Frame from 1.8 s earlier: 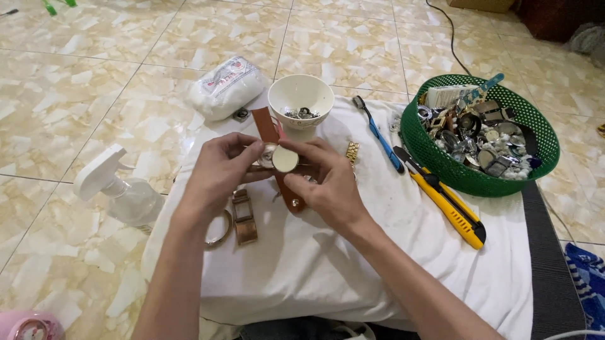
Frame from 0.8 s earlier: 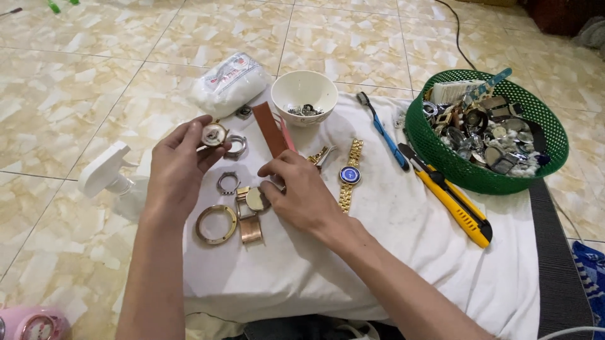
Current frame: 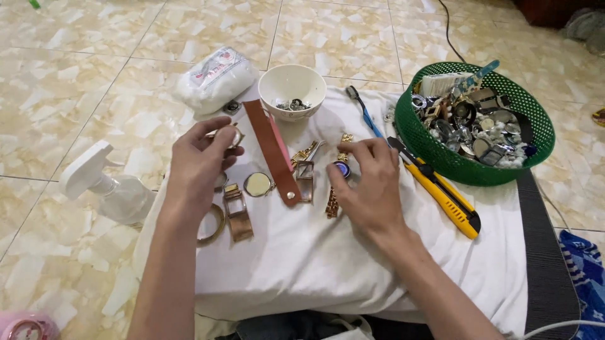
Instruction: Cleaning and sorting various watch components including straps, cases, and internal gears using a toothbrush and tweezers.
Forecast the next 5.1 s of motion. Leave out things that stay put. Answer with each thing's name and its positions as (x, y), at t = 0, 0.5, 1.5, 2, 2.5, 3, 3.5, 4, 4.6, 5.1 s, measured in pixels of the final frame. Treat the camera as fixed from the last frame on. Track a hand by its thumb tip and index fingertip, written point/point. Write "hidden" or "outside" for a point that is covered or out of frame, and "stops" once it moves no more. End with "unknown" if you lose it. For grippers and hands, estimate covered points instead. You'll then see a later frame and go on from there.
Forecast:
round white watch movement with gold rim: (232, 137) (227, 134) (218, 128) (253, 138) (309, 146) (343, 147) (394, 128) hidden hidden hidden
brown leather strap: (273, 153) (275, 150) (250, 151) stops
left hand: (233, 129)/(229, 122) (294, 159)/(252, 125) (226, 136)/(211, 112) (230, 122)/(247, 121) (290, 144)/(303, 129) (334, 145)/(343, 126) (397, 124)/(398, 109) (443, 130)/(410, 102) (447, 126)/(412, 101) (442, 132)/(411, 103)
right hand: (332, 169)/(338, 150) (336, 191)/(329, 160) (331, 183)/(329, 160) (369, 161)/(353, 174) (371, 161)/(361, 163) (430, 112)/(450, 103) (497, 127)/(490, 114) (482, 126)/(486, 118) (441, 128)/(458, 97) (478, 122)/(485, 102)

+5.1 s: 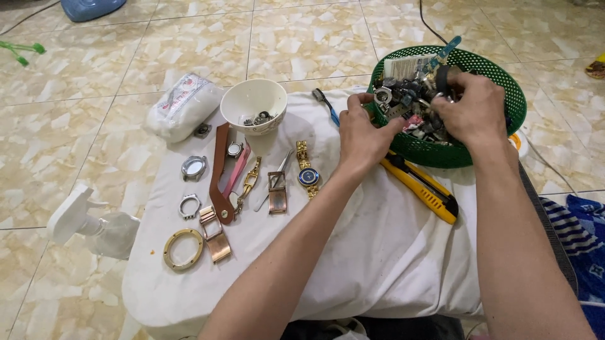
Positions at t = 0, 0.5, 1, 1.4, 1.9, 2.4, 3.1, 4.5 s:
round white watch movement with gold rim: hidden (364, 120) (375, 131) (375, 137) (372, 141) (364, 140) (361, 147) (376, 145)
left hand: (401, 123)/(369, 98) (355, 112)/(366, 102) (368, 111)/(383, 111) (371, 118)/(382, 119) (367, 122)/(378, 122) (362, 123)/(368, 119) (378, 144)/(379, 135) (399, 142)/(389, 140)
right hand: (442, 105)/(446, 84) (483, 92)/(482, 91) (460, 118)/(446, 92) (451, 139)/(454, 130) (463, 104)/(459, 96) (455, 112)/(457, 105) (440, 112)/(448, 91) (428, 124)/(450, 93)

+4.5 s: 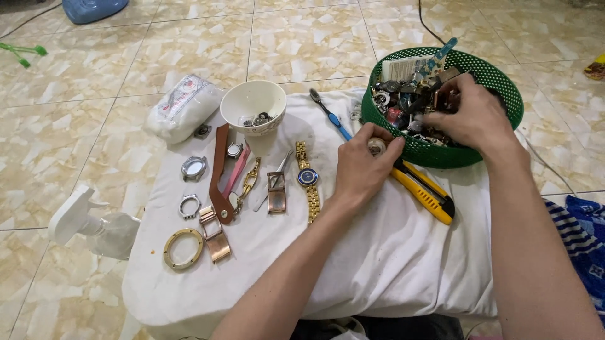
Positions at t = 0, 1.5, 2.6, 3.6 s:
right hand: (428, 125)/(449, 95) (439, 120)/(453, 89) (433, 103)/(439, 83) (398, 86)/(392, 84)

